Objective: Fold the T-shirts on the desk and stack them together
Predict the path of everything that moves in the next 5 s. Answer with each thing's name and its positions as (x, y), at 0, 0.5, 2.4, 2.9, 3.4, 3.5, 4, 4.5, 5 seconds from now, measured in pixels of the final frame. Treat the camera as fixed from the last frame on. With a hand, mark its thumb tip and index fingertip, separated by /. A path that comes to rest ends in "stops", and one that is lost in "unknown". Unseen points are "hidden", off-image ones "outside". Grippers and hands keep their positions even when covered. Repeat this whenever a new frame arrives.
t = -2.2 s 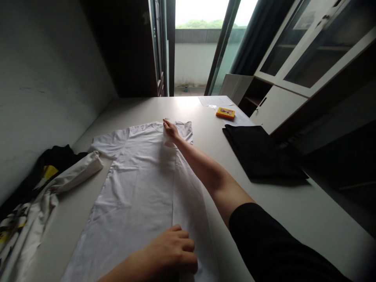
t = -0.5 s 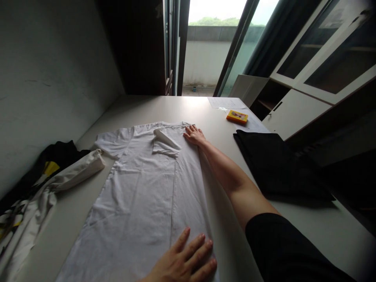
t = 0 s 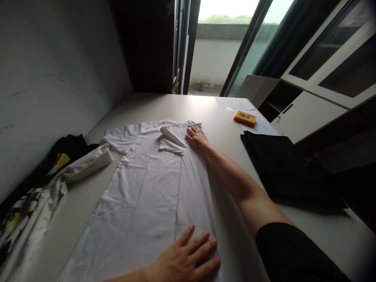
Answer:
pale lavender-white T-shirt: (156, 194) (155, 197) (166, 201) (168, 204) (174, 209) (180, 207) (178, 197) (182, 193) (181, 195)
left hand: (206, 275)/(221, 261) outside/(219, 262) (171, 135)/(170, 123) (121, 206)/(122, 191) (131, 247)/(138, 227) (154, 254)/(159, 233) (188, 275)/(196, 257) (185, 138)/(184, 134) (194, 154)/(191, 145)
right hand: (186, 136)/(188, 129) (159, 149)/(161, 143) unknown

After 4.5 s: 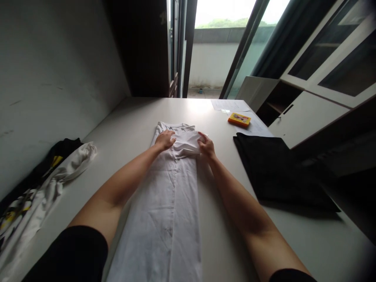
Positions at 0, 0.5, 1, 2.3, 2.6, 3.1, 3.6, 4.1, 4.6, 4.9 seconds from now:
left hand: (175, 140)/(175, 136) (183, 156)/(181, 147) (193, 165)/(194, 155) (173, 154)/(171, 149) (178, 158)/(179, 152) (177, 158)/(179, 154) (174, 157)/(175, 151) (184, 170)/(186, 159) (182, 200)/(182, 179) outside/(174, 256)
right hand: (198, 141)/(198, 133) (197, 141)/(197, 137) (199, 135)/(200, 131) (181, 129)/(181, 127) (184, 134)/(186, 132) (188, 131)/(187, 131) (190, 132)/(188, 131) (178, 142)/(179, 136) (180, 142)/(182, 135) (175, 167)/(172, 157)

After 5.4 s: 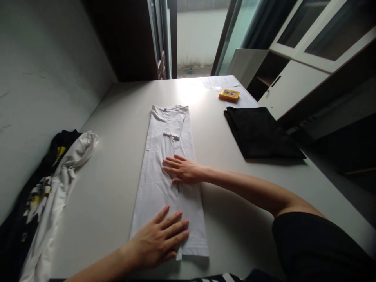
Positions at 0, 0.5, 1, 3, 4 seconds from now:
left hand: (175, 255)/(189, 235) (165, 263)/(178, 231) (133, 253)/(147, 228) (144, 130)/(147, 134) (160, 140)/(155, 132)
right hand: (173, 182)/(163, 168) (165, 170)/(158, 159) (155, 156)/(151, 147) unknown

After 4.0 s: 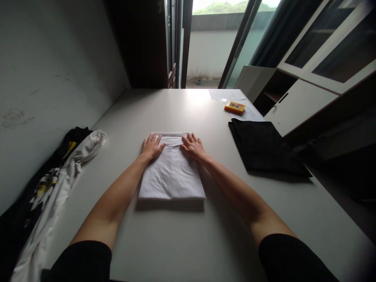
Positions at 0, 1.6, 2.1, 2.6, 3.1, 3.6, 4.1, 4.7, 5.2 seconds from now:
pale lavender-white T-shirt: (173, 166) (199, 157) (271, 130) (273, 139) (274, 147) (270, 147) stops
cream T-shirt: (68, 172) (68, 172) (68, 172) (68, 172) (68, 172) (76, 165) (104, 186) (173, 175) (183, 173)
left hand: (164, 143)/(161, 136) (215, 187)/(212, 190) (294, 168)/(289, 167) (296, 174)/(300, 162) (239, 189)/(247, 180) (83, 173)/(77, 170) (146, 163)/(148, 160) (161, 149)/(162, 143) (170, 136)/(165, 139)
right hand: (181, 146)/(184, 137) (209, 131)/(204, 122) unknown

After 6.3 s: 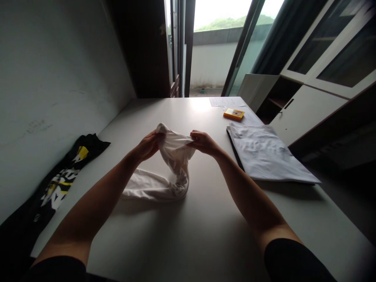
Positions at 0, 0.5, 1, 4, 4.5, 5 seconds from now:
cream T-shirt: (175, 168) (174, 167) (153, 166) hidden (138, 225) (144, 209)
left hand: (165, 135)/(166, 134) (154, 144)/(148, 147) (145, 111)/(148, 122) unknown
right hand: (186, 145)/(196, 144) (195, 134)/(204, 136) (184, 143)/(184, 135) unknown

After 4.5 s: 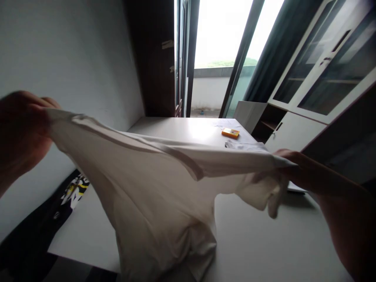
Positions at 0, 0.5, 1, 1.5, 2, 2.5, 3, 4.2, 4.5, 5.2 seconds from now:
cream T-shirt: (164, 204) (164, 198) (171, 199) (171, 199) (172, 199) (173, 199) (174, 199) (180, 193) stops
right hand: (274, 162)/(270, 175) (211, 128)/(213, 136) (190, 158)/(188, 159) (191, 154)/(191, 149) (208, 154)/(209, 150) (213, 154)/(215, 154) (213, 151)/(215, 151) (186, 149)/(189, 144) (187, 149)/(189, 143) (188, 154)/(189, 149)

